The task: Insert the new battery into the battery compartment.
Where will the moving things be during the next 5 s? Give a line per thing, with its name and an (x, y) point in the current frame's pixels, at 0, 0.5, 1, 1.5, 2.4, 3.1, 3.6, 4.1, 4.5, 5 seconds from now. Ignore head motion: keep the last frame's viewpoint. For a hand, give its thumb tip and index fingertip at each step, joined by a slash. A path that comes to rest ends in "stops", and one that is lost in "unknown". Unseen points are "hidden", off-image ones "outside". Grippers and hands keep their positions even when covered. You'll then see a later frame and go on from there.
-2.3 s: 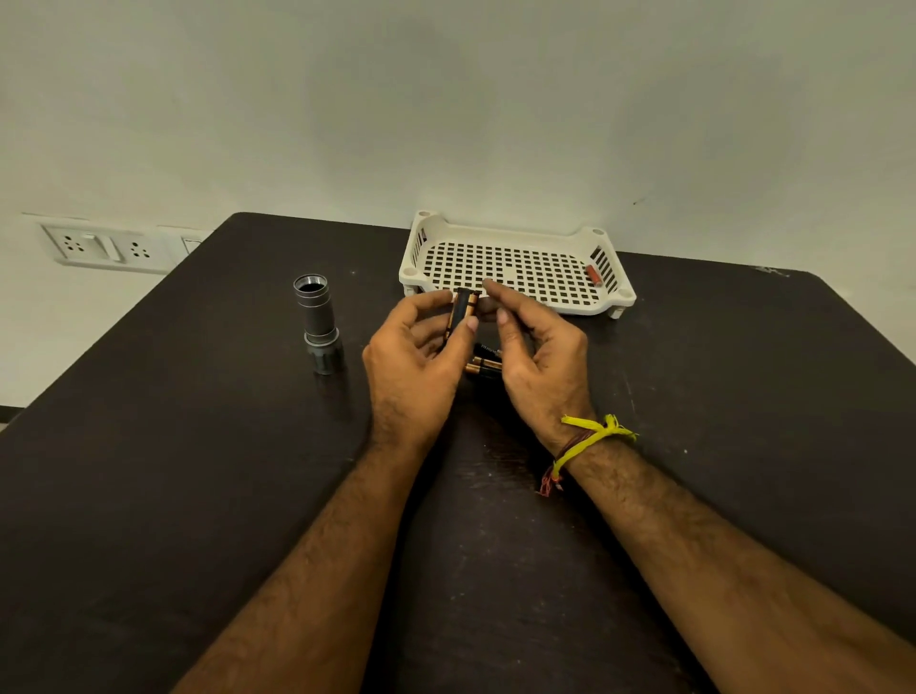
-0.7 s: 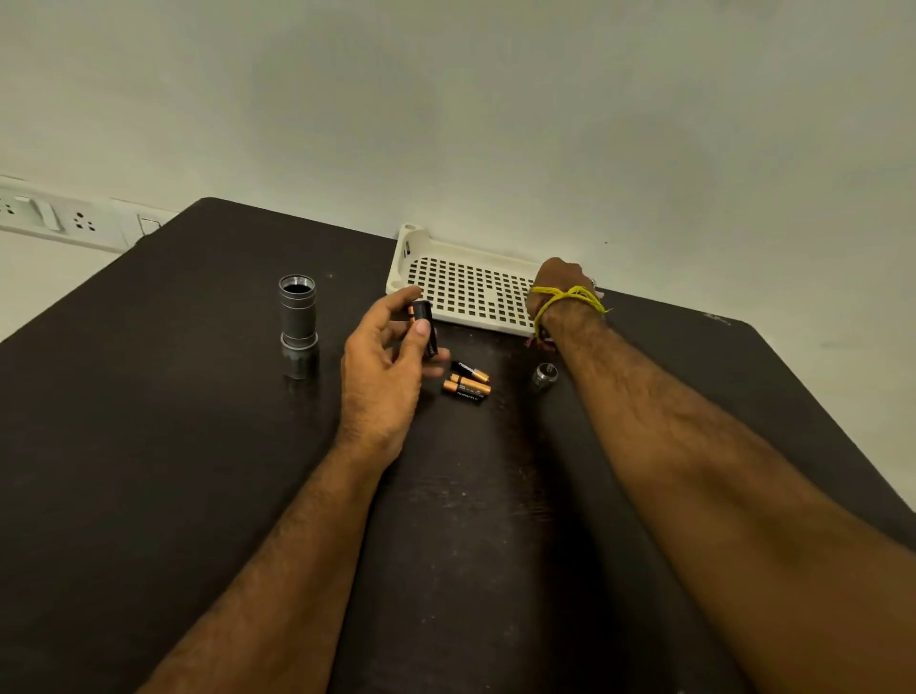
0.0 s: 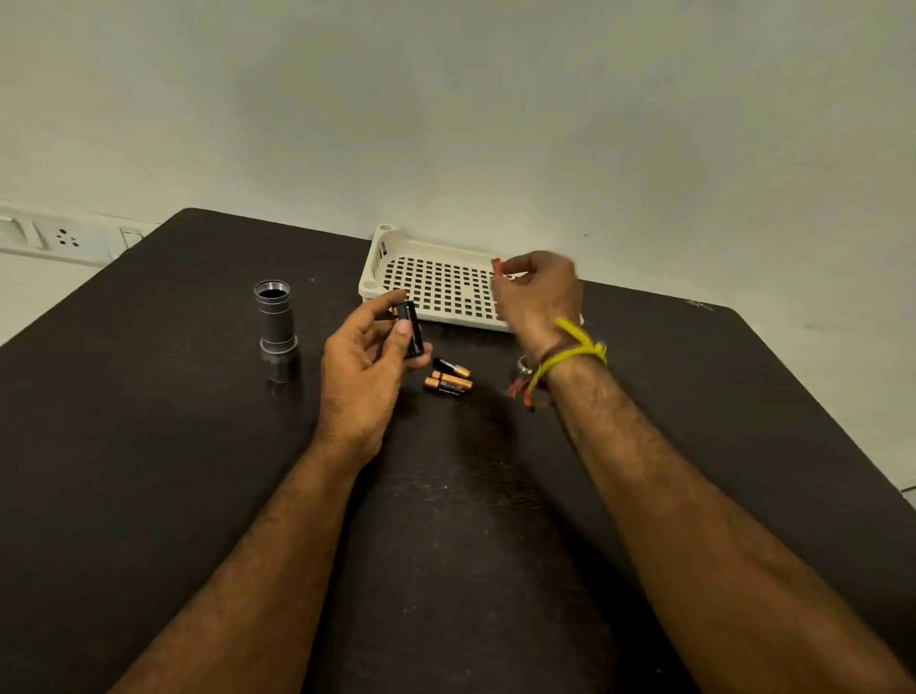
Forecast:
black battery compartment: (408, 328) (429, 344) (424, 341) (430, 347) (403, 330) (410, 328) (417, 328) (423, 324) (449, 333) (486, 327)
red battery: (497, 270) (473, 324) (470, 326) (441, 347) (410, 327) (414, 325) (410, 332) (426, 328) hidden hidden
left hand: (406, 326)/(403, 290) (425, 341)/(427, 308) (417, 336)/(423, 308) (428, 345)/(430, 309) (403, 332)/(394, 304) (423, 335)/(406, 301) (432, 343)/(417, 313) (432, 339)/(414, 308) (432, 351)/(432, 311) (385, 316)/(331, 289)
right hand: (500, 266)/(502, 269) (468, 333)/(474, 306) (478, 318)/(495, 311) (447, 340)/(457, 328) (457, 342)/(451, 331) (489, 326)/(481, 313) (487, 324)/(478, 314) (471, 328)/(465, 314) (440, 341)/(451, 316) (464, 326)/(488, 324)

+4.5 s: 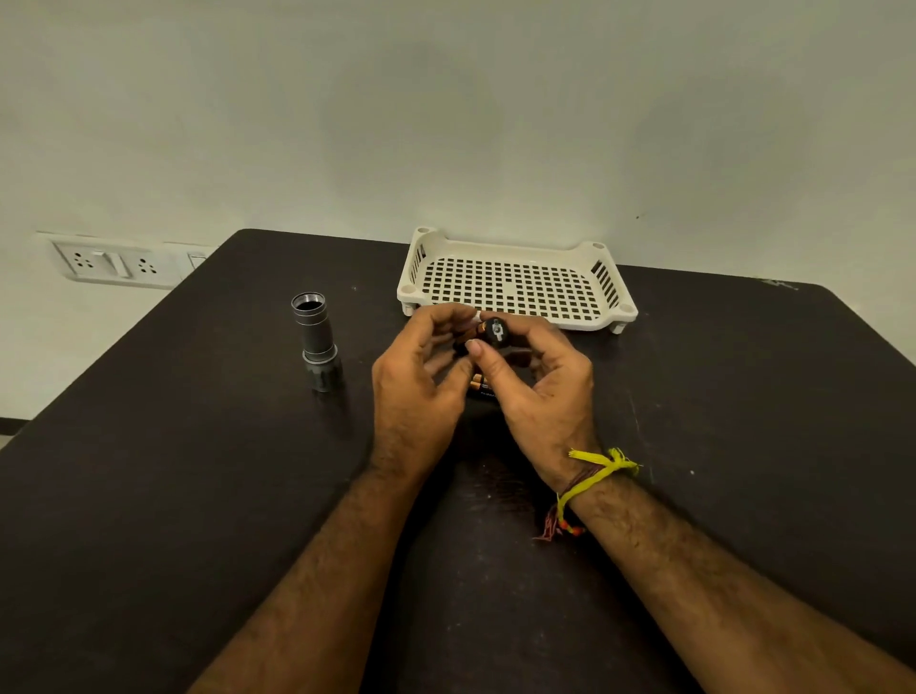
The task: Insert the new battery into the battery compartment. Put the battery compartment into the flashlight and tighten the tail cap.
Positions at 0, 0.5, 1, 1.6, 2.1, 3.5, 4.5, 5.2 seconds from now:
silver flashlight: (316, 342) (327, 334) (337, 327) (424, 343) (435, 351) (449, 340) (462, 352) (434, 335)
black battery compartment: (487, 333) (525, 325) (494, 333) (488, 330) (486, 330) (463, 324) hidden hidden
silver flashlight tail cap: hidden hidden hidden hidden hidden (565, 357) (514, 331) (498, 329)
left hand: (471, 353)/(467, 312) (418, 320)/(359, 297) (367, 314)/(337, 297) (447, 350)/(435, 311) (458, 360)/(452, 319) (463, 358)/(449, 310) (477, 372)/(469, 336) (445, 346)/(413, 295)
right hand: (477, 343)/(487, 316) (501, 325)/(527, 322) (480, 341)/(496, 326) (479, 342)/(500, 320) (487, 336)/(513, 317) (545, 355)/(555, 330) (508, 340)/(517, 318) (493, 353)/(506, 306)

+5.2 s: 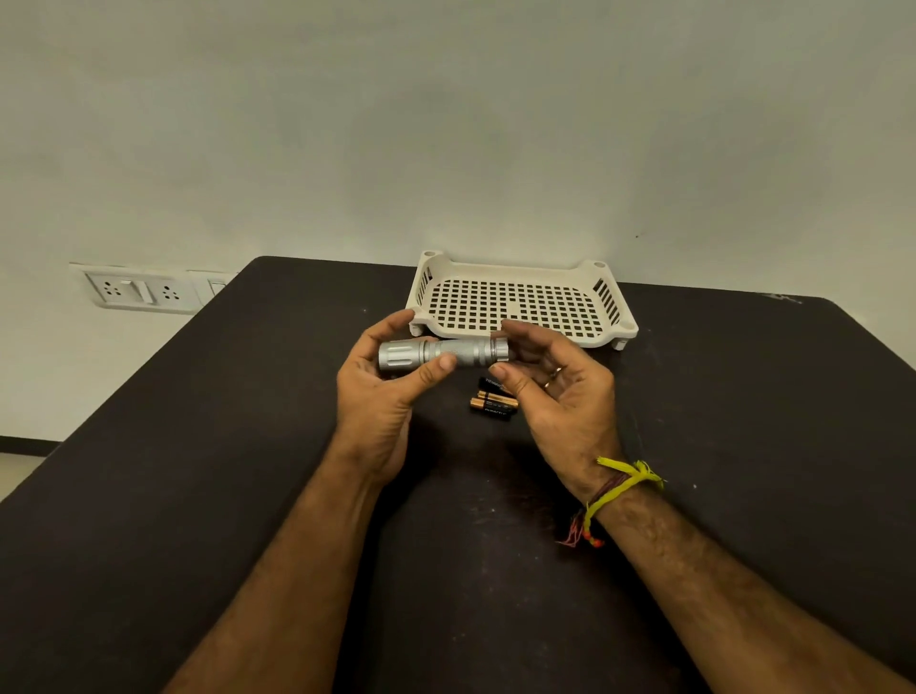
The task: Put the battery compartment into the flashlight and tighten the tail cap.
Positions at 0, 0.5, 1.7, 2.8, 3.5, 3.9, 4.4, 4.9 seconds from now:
silver flashlight: (438, 353) (456, 362) (464, 366) (469, 363) (464, 362) (461, 362) (466, 370) (464, 362)
left hand: (449, 364)/(419, 316) (470, 374)/(448, 326) (490, 382)/(472, 347) (486, 381)/(470, 344) stops
right hand: (495, 371)/(506, 326) (516, 348)/(524, 327) (511, 351)/(514, 330) (507, 352)/(523, 309) (516, 349)/(522, 310) (512, 356)/(515, 312) (508, 352)/(511, 334) (504, 360)/(511, 321)

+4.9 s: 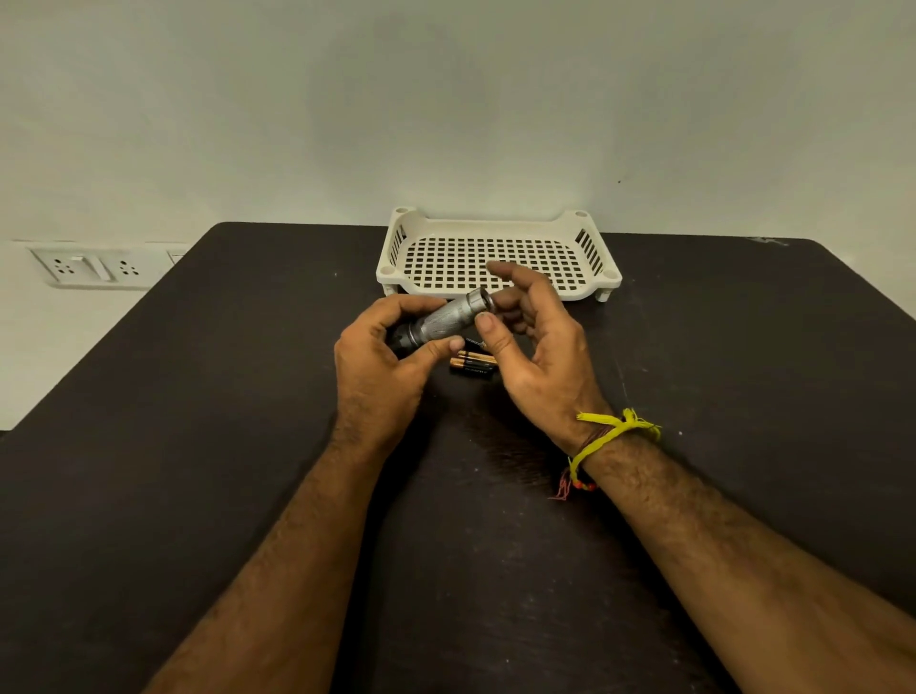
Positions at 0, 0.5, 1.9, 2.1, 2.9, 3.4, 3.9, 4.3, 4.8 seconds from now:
right hand: (482, 317)/(487, 274) (482, 310)/(489, 300) (476, 309)/(485, 303) (476, 315)/(485, 282) (480, 314)/(476, 285) (481, 312)/(485, 299) (484, 317)/(479, 287) (473, 315)/(477, 288) (481, 309)/(486, 296)

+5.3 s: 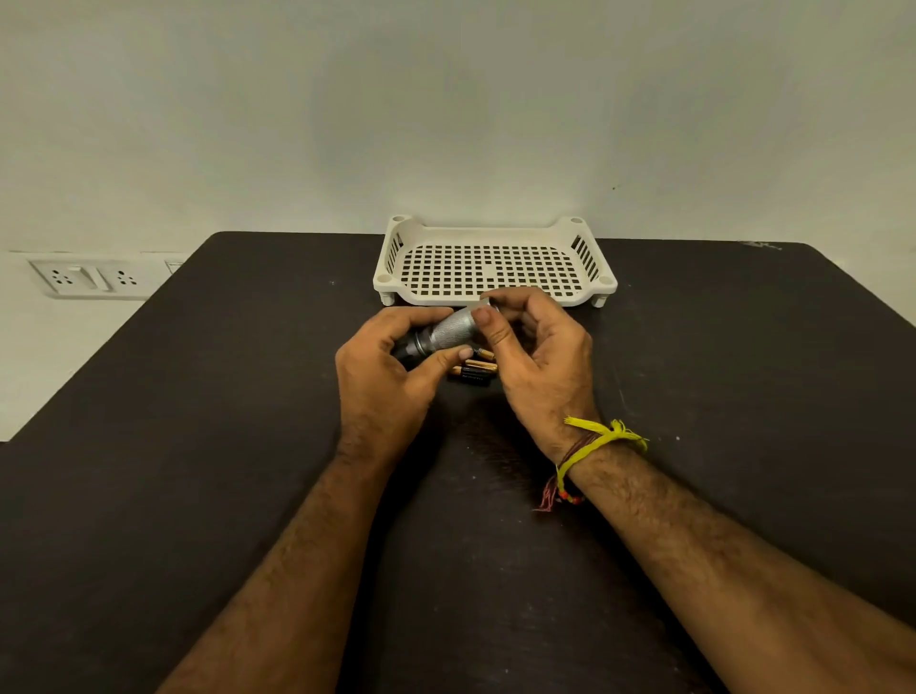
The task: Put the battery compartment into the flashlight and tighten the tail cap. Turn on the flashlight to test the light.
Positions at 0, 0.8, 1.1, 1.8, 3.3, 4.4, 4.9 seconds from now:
silver flashlight: (444, 333) (501, 326) (508, 329) (505, 330) (517, 318) (510, 326) (506, 328)
silver flashlight tail cap: (485, 312) (552, 302) (559, 306) hidden hidden hidden hidden
left hand: (466, 346)/(442, 307) (398, 287)/(395, 270) (312, 290)/(363, 274) (315, 294)/(367, 269) (352, 291)/(385, 250) (331, 298)/(380, 263) (304, 297)/(377, 267)
right hand: (479, 308)/(486, 298) (530, 295)/(555, 304) (540, 295)/(561, 307) (538, 298)/(556, 307) (548, 296)/(559, 304) (541, 299)/(558, 309) (538, 302)/(553, 310)

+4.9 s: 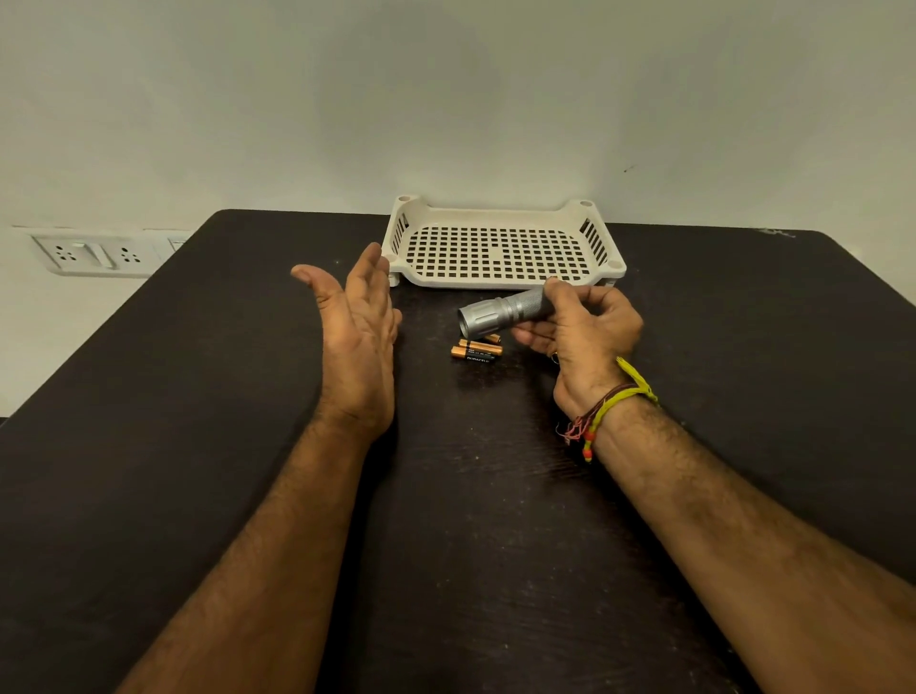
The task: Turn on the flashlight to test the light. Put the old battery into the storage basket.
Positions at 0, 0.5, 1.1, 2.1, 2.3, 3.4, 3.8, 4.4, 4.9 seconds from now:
silver flashlight: (512, 309) (512, 310) (502, 305) (344, 278) (327, 266) (308, 248) stops
silver flashlight tail cap: hidden hidden (547, 270) (341, 229) (317, 225) (297, 207) stops
black and copper battery: (472, 355) (472, 355) (472, 355) (472, 355) (472, 355) (472, 355) (472, 355) (436, 352) (441, 334)
left hand: (309, 272)/(383, 245) (316, 269)/(388, 245) (489, 337)/(483, 315) (369, 295)/(341, 289) (352, 286)/(326, 277) (354, 298)/(320, 277) (457, 352)/(455, 332) (432, 362)/(422, 360) (441, 323)/(426, 321)
right hand: (545, 283)/(560, 292) (543, 279)/(566, 286) (531, 269)/(552, 267) (467, 310)/(485, 302) (473, 306)/(488, 301) (505, 306)/(506, 298) (489, 330)/(484, 316) (482, 346)/(478, 334) (481, 331)/(488, 331)

